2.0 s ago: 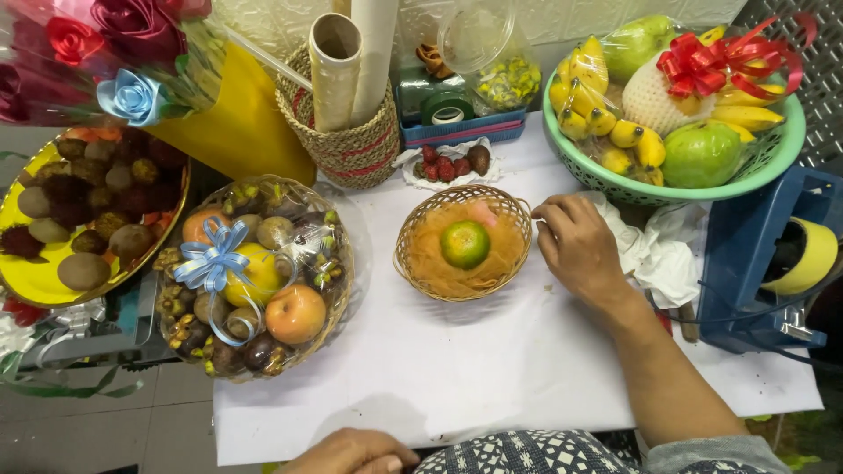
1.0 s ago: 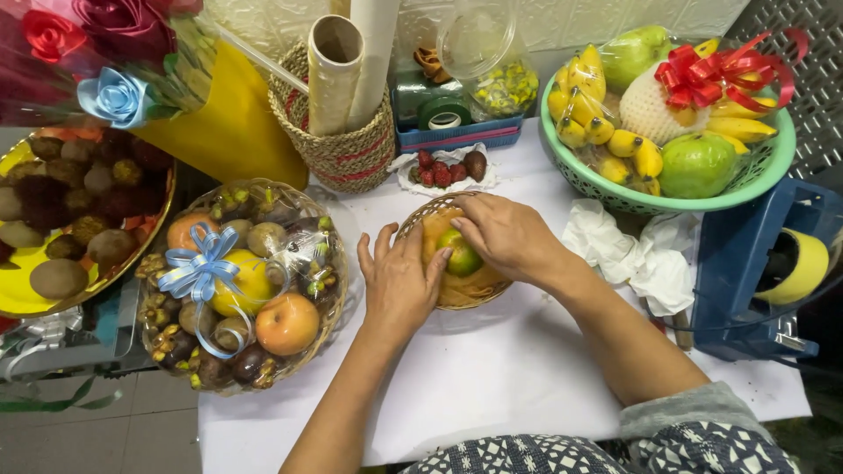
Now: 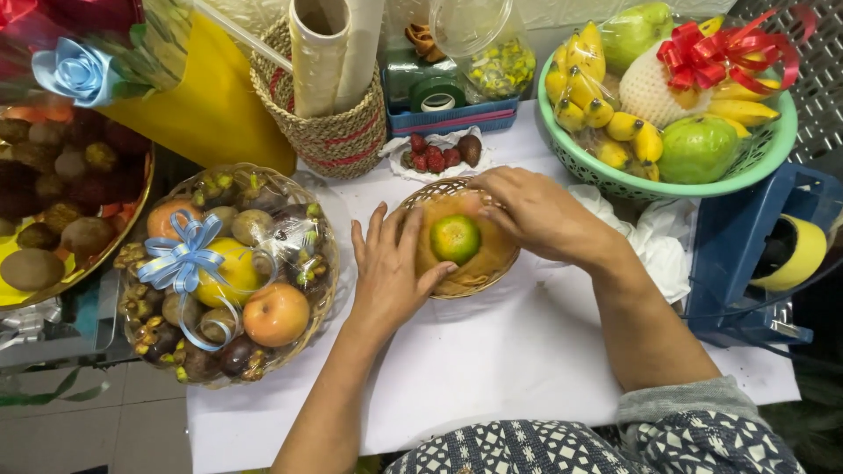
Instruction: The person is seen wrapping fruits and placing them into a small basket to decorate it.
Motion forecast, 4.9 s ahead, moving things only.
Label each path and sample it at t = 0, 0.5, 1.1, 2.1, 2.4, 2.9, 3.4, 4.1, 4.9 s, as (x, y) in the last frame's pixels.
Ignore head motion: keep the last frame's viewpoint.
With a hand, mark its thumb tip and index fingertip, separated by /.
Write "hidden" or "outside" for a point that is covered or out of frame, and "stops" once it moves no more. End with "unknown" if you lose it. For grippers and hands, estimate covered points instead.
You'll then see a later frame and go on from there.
left hand: (455, 266)/(421, 206) (454, 267)/(427, 217) (455, 270)/(426, 218) (448, 267)/(422, 218) (445, 265)/(422, 217) (447, 273)/(427, 220) (446, 274)/(425, 214) (409, 264)/(406, 232) (381, 247)/(395, 205)
right hand: (482, 215)/(475, 191) (502, 232)/(506, 215) (515, 237)/(515, 218) (453, 307)/(460, 295) (449, 324)/(452, 297) (446, 227)/(453, 198) (452, 228)/(454, 188) (466, 277)/(451, 221) (428, 285)/(411, 265)

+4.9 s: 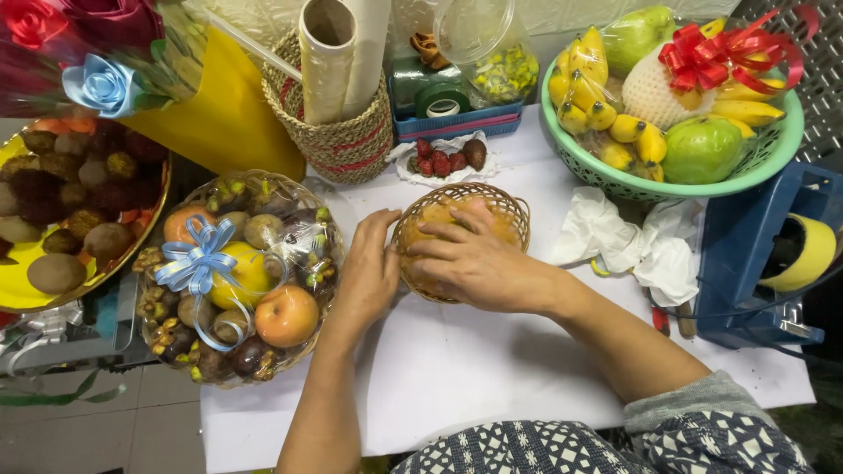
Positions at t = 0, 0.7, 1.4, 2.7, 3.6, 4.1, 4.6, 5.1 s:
left hand: (388, 249)/(401, 207) (393, 254)/(402, 238) (398, 258)/(409, 238) stops
right hand: (434, 286)/(417, 266) (418, 278)/(419, 269) (427, 280)/(408, 239) (432, 261)/(434, 216) (481, 218)/(471, 198) (493, 264)/(519, 268) (465, 277)/(447, 224) (467, 275)/(443, 223)

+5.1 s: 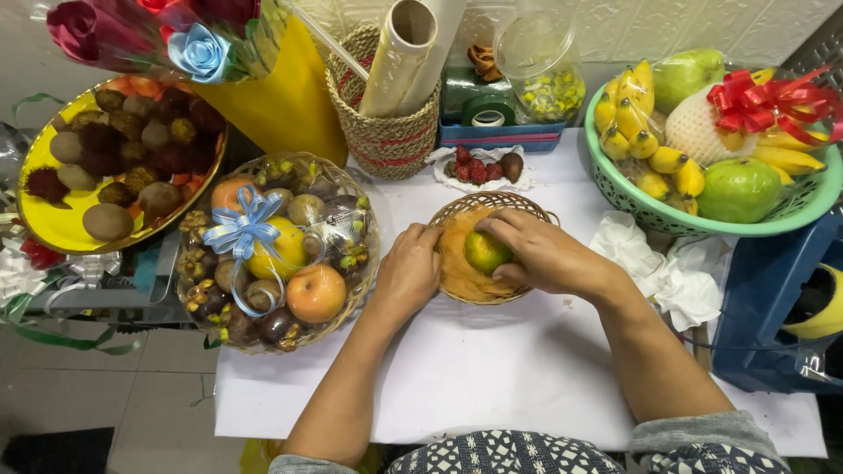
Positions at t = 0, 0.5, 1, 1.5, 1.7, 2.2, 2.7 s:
crumpled white tissue: (624, 245) (624, 245) (624, 245) (624, 245) (624, 245) (619, 246) (589, 242)
left hand: (428, 254)/(442, 232) (428, 254)/(439, 224) (433, 234)/(441, 207) (439, 229)/(437, 202) (434, 226)/(436, 202) (440, 228)/(443, 206) (443, 231)/(444, 207)
right hand: (495, 279)/(478, 226) (495, 280)/(478, 224) (528, 247)/(523, 184) (530, 260)/(527, 216) (525, 274)/(522, 251) (597, 264)/(606, 236) (616, 256)/(593, 231)

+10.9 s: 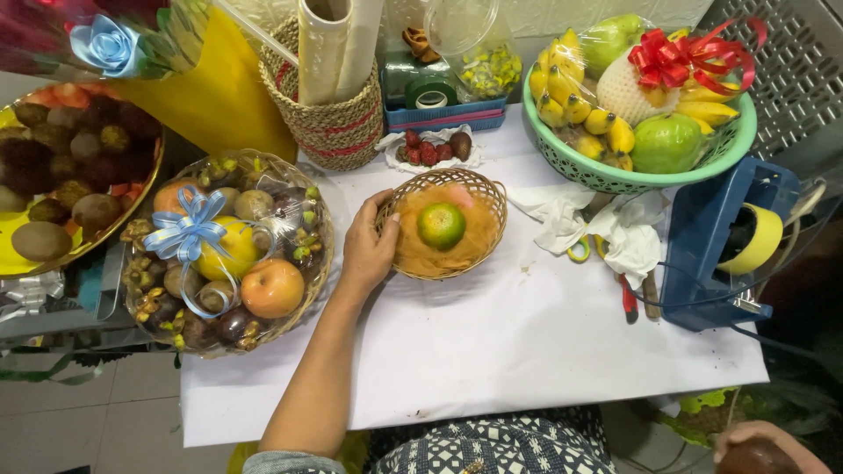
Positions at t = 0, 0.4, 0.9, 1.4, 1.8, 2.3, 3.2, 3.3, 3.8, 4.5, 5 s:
dark brown snake fruit: (746, 459) (564, 296) (490, 192) (476, 204) (480, 190) stops
red strawberry: hidden (586, 327) (543, 262) (503, 200) (492, 156) (457, 127) (433, 132) stops
crumpled white tissue: (556, 216) (556, 216) (556, 216) (556, 216) (556, 216) (556, 216) (556, 216) (556, 216) (556, 216) (524, 198) (526, 203)
right hand: (768, 450)/(712, 427) (590, 297)/(559, 292) (494, 200)/(488, 183) (478, 210)/(475, 176) (492, 162)/(476, 137) (452, 143)/(447, 121) (439, 140)/(435, 129) (439, 136)/(436, 124) (498, 162)/(494, 150) (553, 216)/(540, 195) (565, 230)/(546, 199)

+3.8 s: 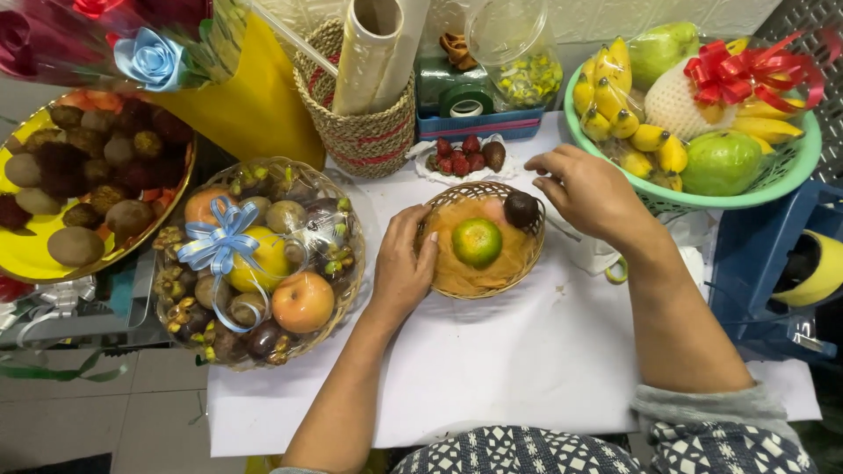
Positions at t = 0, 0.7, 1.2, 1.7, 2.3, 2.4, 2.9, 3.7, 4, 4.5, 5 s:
crumpled white tissue: (589, 248) (569, 223) (568, 225) (582, 222) (643, 244) (643, 244) (643, 244) (643, 244) (643, 244) (643, 244) (562, 243)
right hand: (540, 181)/(535, 167) (592, 237)/(578, 213) (604, 251)/(583, 217) (593, 222)/(602, 227) (527, 224)/(537, 181) (521, 227)/(527, 185) (519, 220)/(528, 192) (521, 227)/(531, 182) (525, 225)/(524, 192) (525, 225)/(531, 188) (565, 247)/(570, 206)

